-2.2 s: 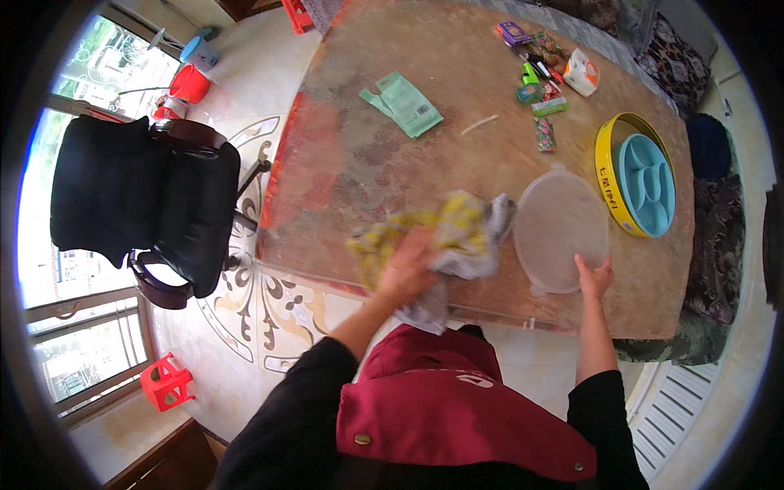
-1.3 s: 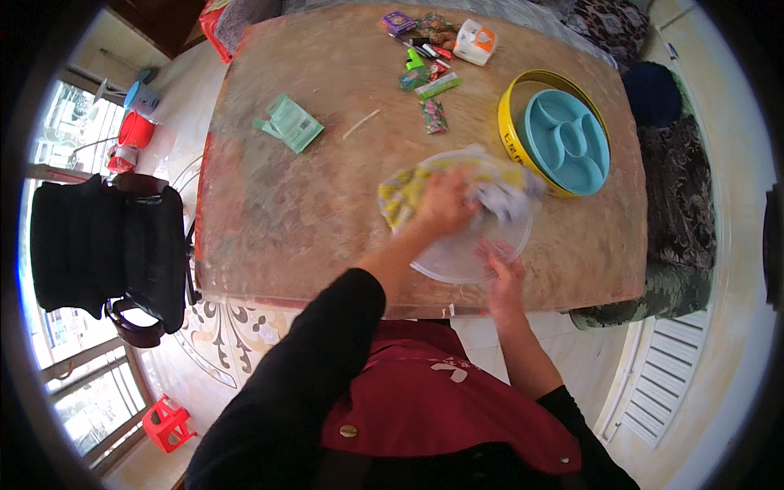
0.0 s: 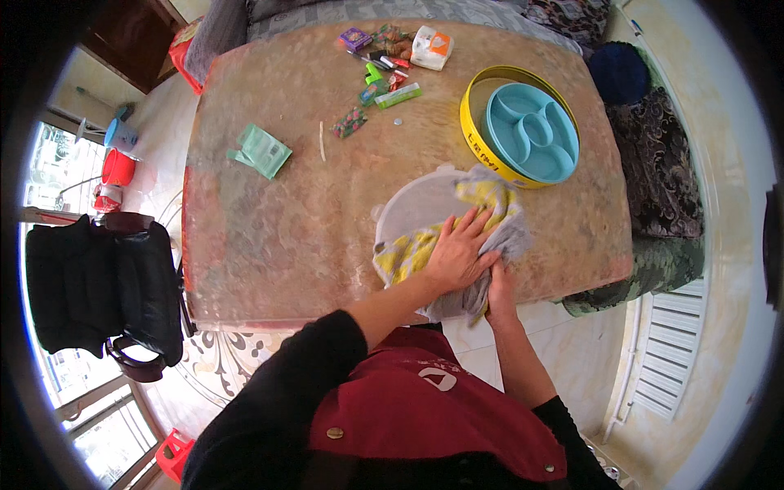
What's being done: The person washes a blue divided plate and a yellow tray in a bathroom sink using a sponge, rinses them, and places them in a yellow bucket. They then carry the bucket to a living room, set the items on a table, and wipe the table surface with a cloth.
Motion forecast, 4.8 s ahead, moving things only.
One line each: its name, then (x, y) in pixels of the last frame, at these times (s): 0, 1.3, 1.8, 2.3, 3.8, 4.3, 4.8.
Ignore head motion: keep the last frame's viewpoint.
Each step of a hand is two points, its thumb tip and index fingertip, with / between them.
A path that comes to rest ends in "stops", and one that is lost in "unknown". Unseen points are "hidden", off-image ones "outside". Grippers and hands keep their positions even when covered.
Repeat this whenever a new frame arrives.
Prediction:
yellow and grey cloth: (463, 243) (262, 186) (429, 198) (398, 241) (356, 247) (569, 210) (602, 238)
clear round plastic lid: (431, 227) (430, 229) (426, 236) (425, 233) (589, 235) (639, 270) (638, 289)
left hand: (492, 255)/(492, 221) (244, 173)/(261, 171) (463, 227)/(457, 205) (400, 256)/(396, 230) (400, 268)/(393, 247) (597, 236)/(595, 218) (617, 278)/(618, 265)
right hand: (496, 255)/(487, 246) (480, 274)/(485, 251) (478, 245)/(492, 227) (486, 244)/(492, 224) (610, 273)/(609, 268) (651, 306)/(649, 299) (645, 329)/(645, 318)

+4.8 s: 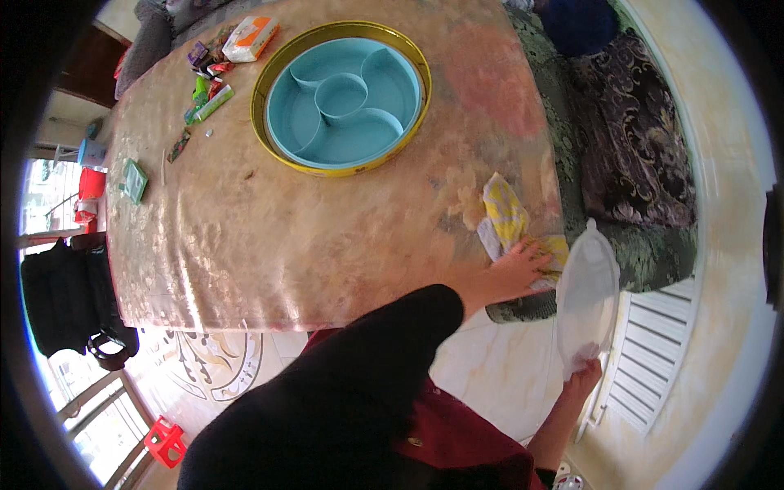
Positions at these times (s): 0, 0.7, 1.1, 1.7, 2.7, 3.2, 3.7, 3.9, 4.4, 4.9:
yellow and grey cloth: (514, 233) (189, 321) (147, 388) (248, 271) (456, 97) (455, 9) (493, 97) (500, 204) (492, 208) (447, 43)
clear round plastic lid: (587, 300) (491, 245) (358, 232) (239, 274) (262, 248) stops
left hand: (535, 292)/(542, 272) (191, 354)/(187, 342) (132, 396)/(133, 380) (261, 336)/(269, 305) (415, 200)/(421, 174) (418, 213)/(422, 188) (416, 209)/(421, 181) (414, 209)/(420, 179) (364, 214)/(353, 200) (320, 178)/(302, 171)
right hand: (588, 358)/(591, 342) (517, 311)/(520, 294) (393, 289)/(397, 274) (279, 349)/(278, 294) (447, 96)/(451, 75) (463, 1)/outside (508, 103)/(507, 83) (512, 215)/(515, 191) (504, 201)/(504, 177) (451, 36)/(456, 27)

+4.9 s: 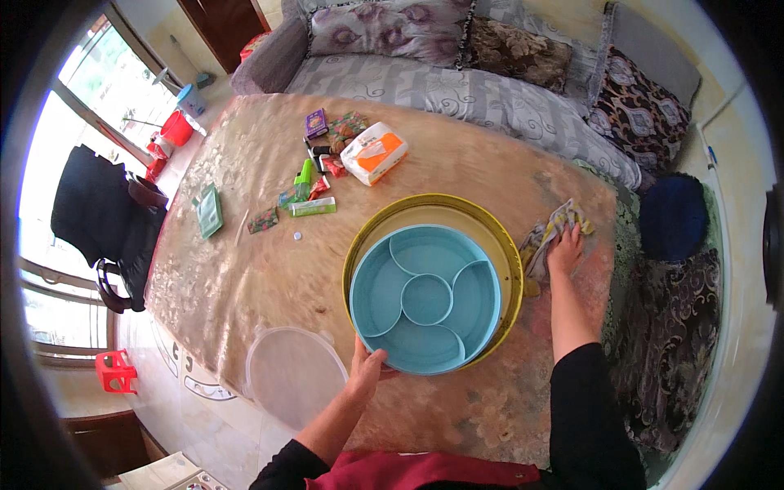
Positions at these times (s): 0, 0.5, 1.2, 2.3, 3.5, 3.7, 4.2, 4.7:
yellow and grey cloth: (551, 241) (454, 184) (457, 255) (448, 321) (398, 253) (405, 312) (392, 242) (406, 433)
yellow round tray: (432, 281) (351, 272) (313, 272) (225, 314) (216, 299) (226, 301) (228, 314) (238, 302)
blue divided plate: (425, 299) (323, 297) (282, 310) (202, 350) (192, 334) (202, 337) (206, 344) (210, 335)
left hand: (383, 350)/(370, 327) (286, 376)/(289, 356) (262, 389)/(265, 365) (224, 410)/(228, 395) (211, 400)/(215, 385) (220, 402)/(224, 386) (224, 402)/(228, 392) (233, 395)/(239, 382)
right hand: (558, 237)/(567, 227) (445, 188)/(453, 169) (472, 248)/(479, 232) (453, 338)/(465, 324) (394, 266)/(406, 248) (407, 335)/(414, 316) (386, 257)/(396, 238) (420, 454)/(416, 440)

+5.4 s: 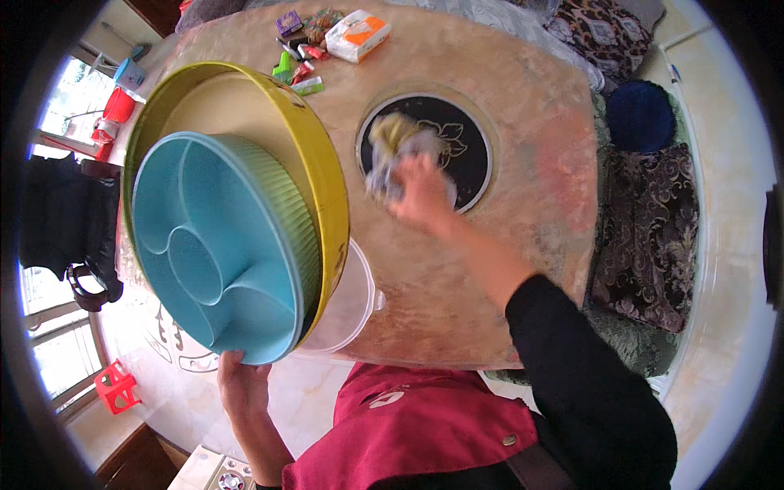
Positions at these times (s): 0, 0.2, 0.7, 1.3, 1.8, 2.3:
yellow and grey cloth: (402, 159) (410, 201) (460, 180) (550, 182) (416, 358) (543, 274)
yellow round tray: (238, 206) (248, 193) (263, 190) (235, 174) (402, 148) (432, 160)
blue divided plate: (211, 252) (219, 238) (234, 232) (195, 218) (363, 172) (422, 162)
left hand: (235, 353)/(237, 333) (238, 338)/(241, 318) (244, 331)/(247, 312) (214, 329)/(218, 307) (332, 278)/(335, 254) (394, 213)/(383, 212)
right hand: (398, 201)/(401, 174) (433, 227)/(421, 207) (452, 213)/(467, 193) (535, 191)/(546, 176) (431, 383)/(431, 353) (522, 305)/(537, 285)

